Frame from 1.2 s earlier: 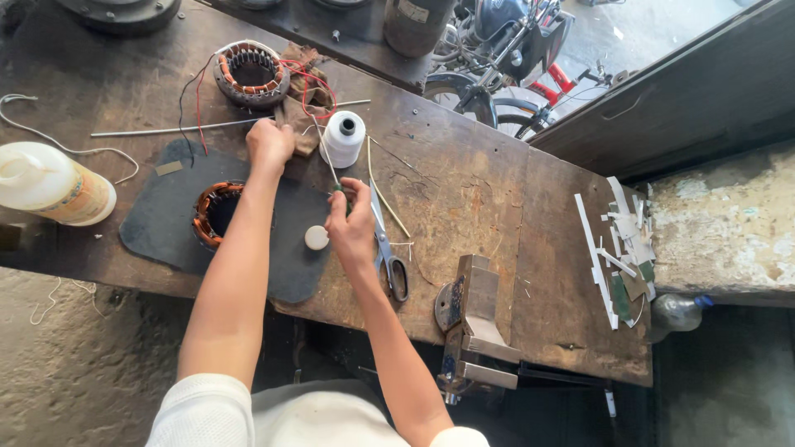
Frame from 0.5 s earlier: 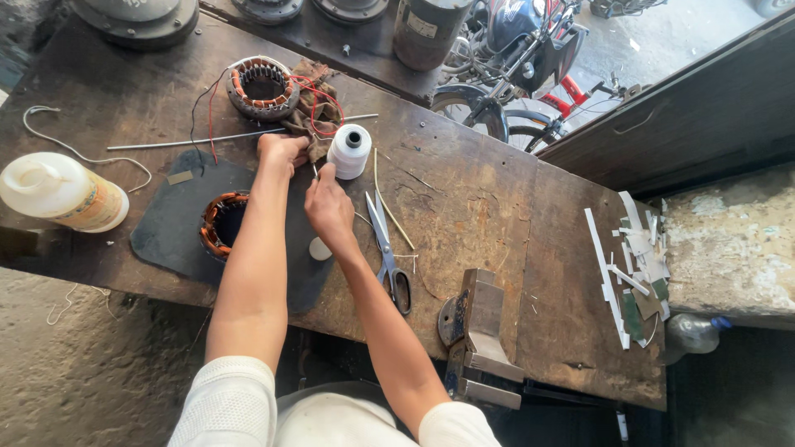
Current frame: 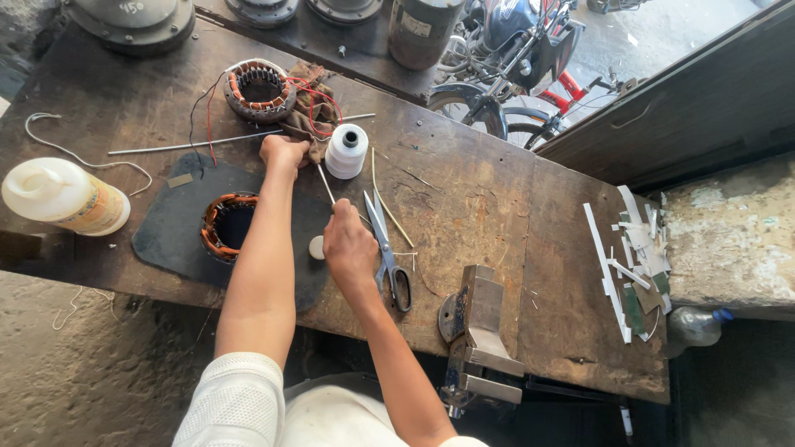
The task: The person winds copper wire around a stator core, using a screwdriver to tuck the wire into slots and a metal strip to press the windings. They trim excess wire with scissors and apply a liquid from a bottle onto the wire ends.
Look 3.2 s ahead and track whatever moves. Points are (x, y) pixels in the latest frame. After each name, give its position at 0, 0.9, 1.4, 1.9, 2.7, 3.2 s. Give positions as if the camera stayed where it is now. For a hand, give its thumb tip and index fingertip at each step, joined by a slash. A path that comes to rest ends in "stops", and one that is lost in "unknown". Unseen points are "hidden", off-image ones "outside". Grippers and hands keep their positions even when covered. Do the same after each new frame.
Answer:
green-handled screwdriver: (332, 199) (344, 203) (368, 227) (347, 227) stops
brown cloth rag: (309, 114) (313, 101) (287, 134) stops
white plastic bottle with orange label: (68, 199) (68, 199) (68, 199) (68, 199) (91, 232) (122, 389)
round off-white bottle cap: (318, 247) (318, 247) (318, 247) (318, 247) (262, 279) (88, 396)
left hand: (325, 123)/(315, 124) (314, 110)/(312, 110) (308, 160)/(303, 149) (101, 347)/(98, 338) (181, 233)/(83, 187) (183, 430)/(169, 324)
right hand: (324, 196)/(333, 191) (342, 205)/(349, 190) (364, 228)/(373, 215) (331, 266)/(335, 234) (277, 301)/(252, 256) (159, 419)/(44, 397)

